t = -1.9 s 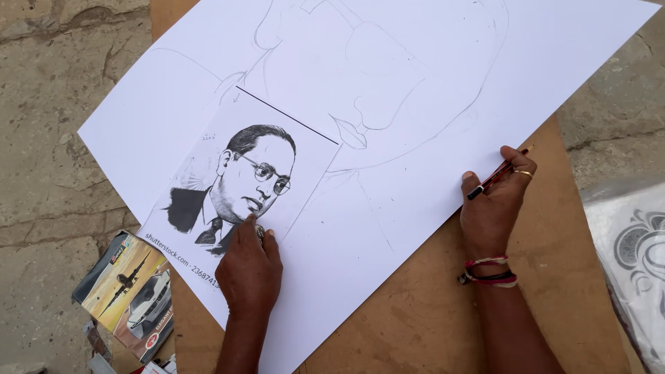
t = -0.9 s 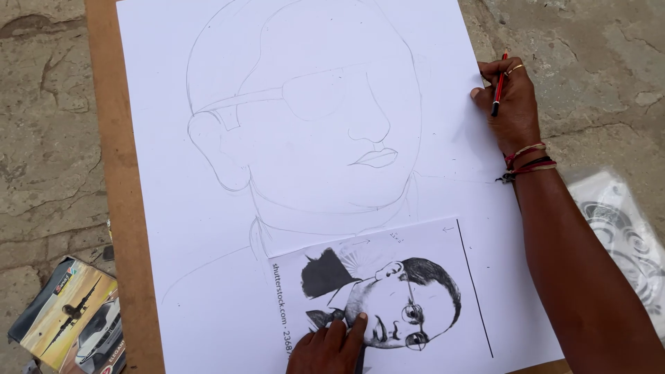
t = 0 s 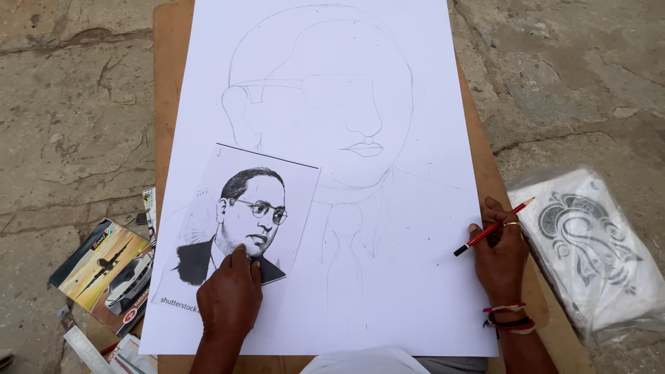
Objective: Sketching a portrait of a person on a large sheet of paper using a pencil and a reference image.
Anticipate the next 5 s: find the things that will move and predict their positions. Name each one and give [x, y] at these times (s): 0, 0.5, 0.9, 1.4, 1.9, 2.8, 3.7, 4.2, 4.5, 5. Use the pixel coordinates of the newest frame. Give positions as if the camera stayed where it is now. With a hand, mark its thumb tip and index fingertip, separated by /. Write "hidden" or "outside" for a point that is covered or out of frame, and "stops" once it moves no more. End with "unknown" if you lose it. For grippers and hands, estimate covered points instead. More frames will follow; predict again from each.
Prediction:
printed reference portrait: [239, 229] [246, 252] [249, 252] [246, 253] [248, 258] [248, 253] stops
red pencil: [494, 228] [352, 210] [540, 139] [446, 201] [430, 192] [427, 193] [435, 196] [431, 193] [439, 170] [422, 135]
left hand: [254, 264]/[240, 249] [239, 270]/[234, 259] [269, 268]/[254, 248] [265, 271]/[248, 252] [269, 272]/[248, 254] [291, 259]/[281, 250] [351, 314]/[345, 305] [346, 307]/[340, 303] [341, 311]/[336, 305] [338, 313]/[333, 306]
right hand: [470, 225]/[484, 212] [334, 235]/[343, 195] [506, 143]/[535, 126] [430, 192]/[420, 176] [415, 185]/[407, 184] [410, 189]/[407, 185] [419, 190]/[419, 187] [415, 187]/[416, 187] [426, 166]/[424, 164] [411, 131]/[407, 129]

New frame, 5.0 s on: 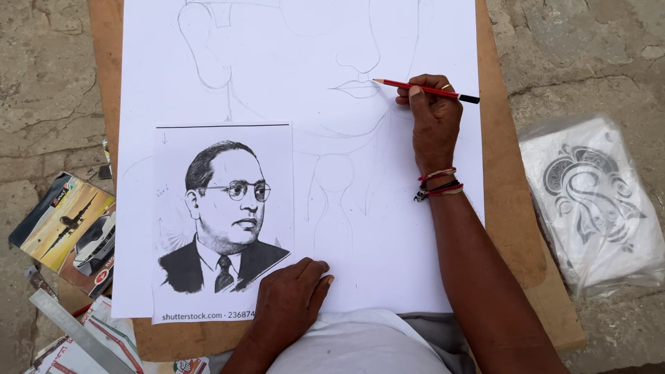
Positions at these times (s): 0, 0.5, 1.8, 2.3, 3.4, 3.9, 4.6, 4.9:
red pencil: [426, 90] [422, 92] [437, 108] [440, 108] [430, 105] [427, 106] [416, 109] [428, 113]
right hand: [414, 86]/[409, 83] [410, 89]/[405, 86] [423, 102]/[422, 100] [427, 103]/[425, 100] [418, 101]/[415, 99] [416, 103]/[411, 101] [405, 105]/[400, 103] [413, 109]/[411, 108]

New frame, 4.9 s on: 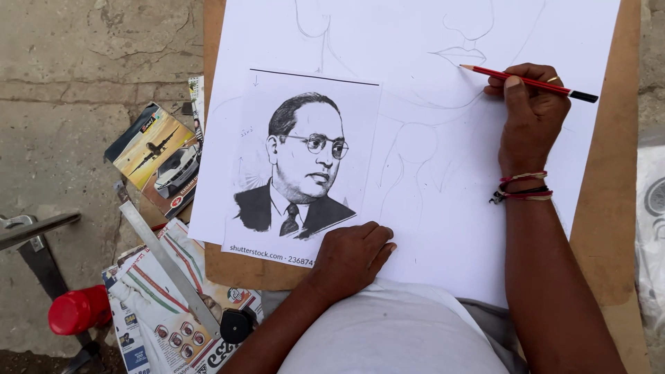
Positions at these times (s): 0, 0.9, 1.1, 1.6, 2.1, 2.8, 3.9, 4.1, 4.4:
red pencil: [529, 82] [492, 66] [492, 60] [487, 62] [500, 68] [511, 78] [521, 83] [545, 91] [519, 122]
small grayish eraser: hidden [358, 173] [355, 172] [357, 173] [356, 173] [359, 173] [359, 172] [363, 173] [424, 81]
left hand: [392, 245]/[386, 240] [368, 182]/[367, 161] [365, 175]/[361, 159] [364, 177]/[362, 163] [364, 177]/[363, 163] [366, 176]/[365, 163] [366, 176]/[365, 163] [367, 178]/[372, 160] [423, 91]/[429, 68]
right hand: [512, 75]/[509, 74] [481, 63]/[476, 59] [479, 56]/[473, 53] [475, 57]/[468, 53] [487, 63]/[481, 58] [497, 73]/[492, 68] [510, 77]/[504, 74] [529, 83]/[524, 80] [510, 116]/[512, 96]

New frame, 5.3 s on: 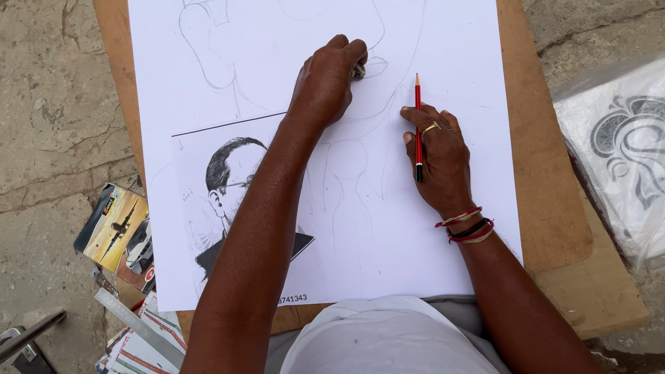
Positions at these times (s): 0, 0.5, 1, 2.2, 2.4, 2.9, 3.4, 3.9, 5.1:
printed reference portrait: [247, 213] [247, 213] [232, 235] [233, 230] [233, 230] [234, 230] [234, 230] [234, 228] [243, 228]
red pencil: [418, 128] [435, 123] [433, 78] [408, 87] [405, 86] [412, 85] [402, 86] [390, 78] [564, 94]
small grayish eraser: [359, 71] [318, 91] [280, 188] [282, 186] [282, 186] [282, 185] [283, 185] [283, 185] [274, 195]
left hand: [340, 72]/[358, 65] [315, 97]/[319, 86] [278, 195]/[277, 183] [280, 193]/[279, 180] [280, 193]/[279, 180] [280, 193]/[279, 180] [280, 193]/[279, 180] [280, 193]/[279, 180] [277, 198]/[274, 192]
right hand: [405, 130]/[404, 111] [418, 121]/[416, 102] [418, 73]/[414, 72] [395, 83]/[389, 81] [392, 83]/[385, 81] [399, 82]/[393, 81] [390, 82]/[383, 81] [377, 75]/[371, 74] [527, 98]/[555, 66]

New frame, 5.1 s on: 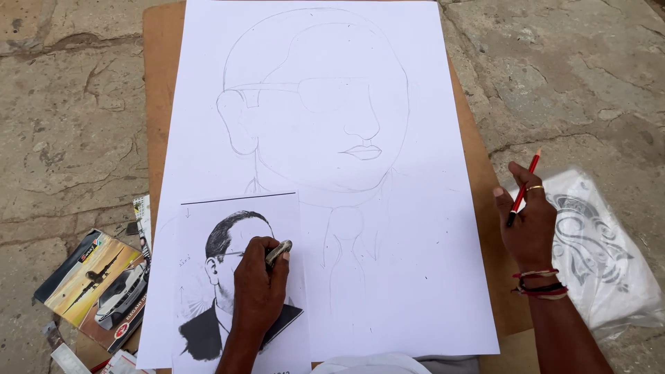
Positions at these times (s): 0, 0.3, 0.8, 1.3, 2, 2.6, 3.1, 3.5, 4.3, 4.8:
large white sketch sheet: [317, 161] [317, 161] [317, 156] [318, 157] [320, 163] [323, 164] [335, 154] [324, 139] [334, 136] [335, 136]
printed reference portrait: [241, 283] [243, 282] [243, 284] [244, 282] [250, 285] [250, 285] [247, 252] [231, 227] [234, 221] [231, 220]
red pencil: [524, 189] [523, 255] [516, 327] [508, 330] [509, 271] [504, 266] [501, 271] [476, 270] [471, 270] [471, 269]
small grayish eraser: [279, 250] [214, 266] hidden hidden hidden hidden hidden hidden [128, 286] [122, 288]
left hand: [282, 253]/[279, 248] [215, 272]/[213, 255] [213, 333]/[216, 314] [289, 364]/[276, 316] [289, 354]/[281, 311] [170, 313]/[167, 308] [183, 311]/[180, 303] [194, 304]/[168, 292] [153, 277]/[121, 263] [140, 273]/[122, 268]
right hand: [496, 189]/[515, 168] [500, 257]/[513, 231] [502, 344]/[499, 317] [489, 351]/[485, 311] [480, 280]/[487, 250] [484, 276]/[484, 247] [479, 278]/[484, 250] [454, 274]/[462, 247] stops

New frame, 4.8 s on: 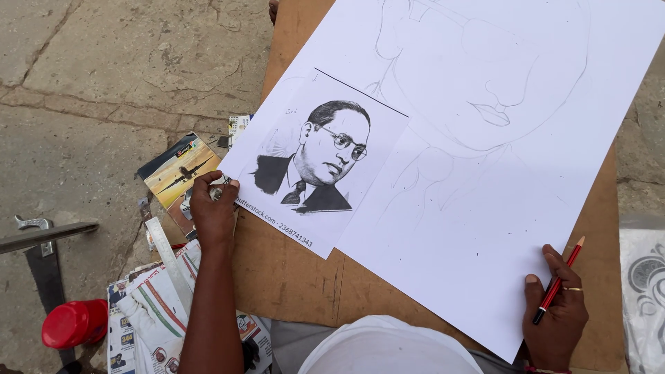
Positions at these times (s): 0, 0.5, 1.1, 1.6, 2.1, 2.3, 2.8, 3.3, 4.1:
large white sketch sheet: [449, 109] [439, 105] [432, 98] [416, 88] [417, 90] [416, 89] [462, 74] [442, 79] [464, 115]
printed reference portrait: [320, 163] [312, 160] [306, 152] [292, 109] [295, 115] [296, 123] [262, 121] [252, 121] [275, 121]
red pencil: [558, 280] [547, 283] [538, 278] [442, 263] [435, 270] [445, 269] [564, 247] [585, 239] [385, 264]
left hand: [235, 182]/[221, 174] [232, 184]/[215, 168] [254, 184]/[238, 170] [243, 137]/[231, 119] [242, 143]/[235, 128] [241, 149]/[235, 134] [210, 168]/[204, 157] [199, 171]/[193, 161] [216, 173]/[214, 169]
right hand: [531, 277]/[549, 256] [524, 279]/[537, 258] [514, 274]/[524, 253] [428, 265]/[431, 241] [411, 278]/[414, 249] [423, 273]/[429, 247] [527, 246]/[552, 222] [550, 241]/[578, 217] [378, 301]/[377, 265]

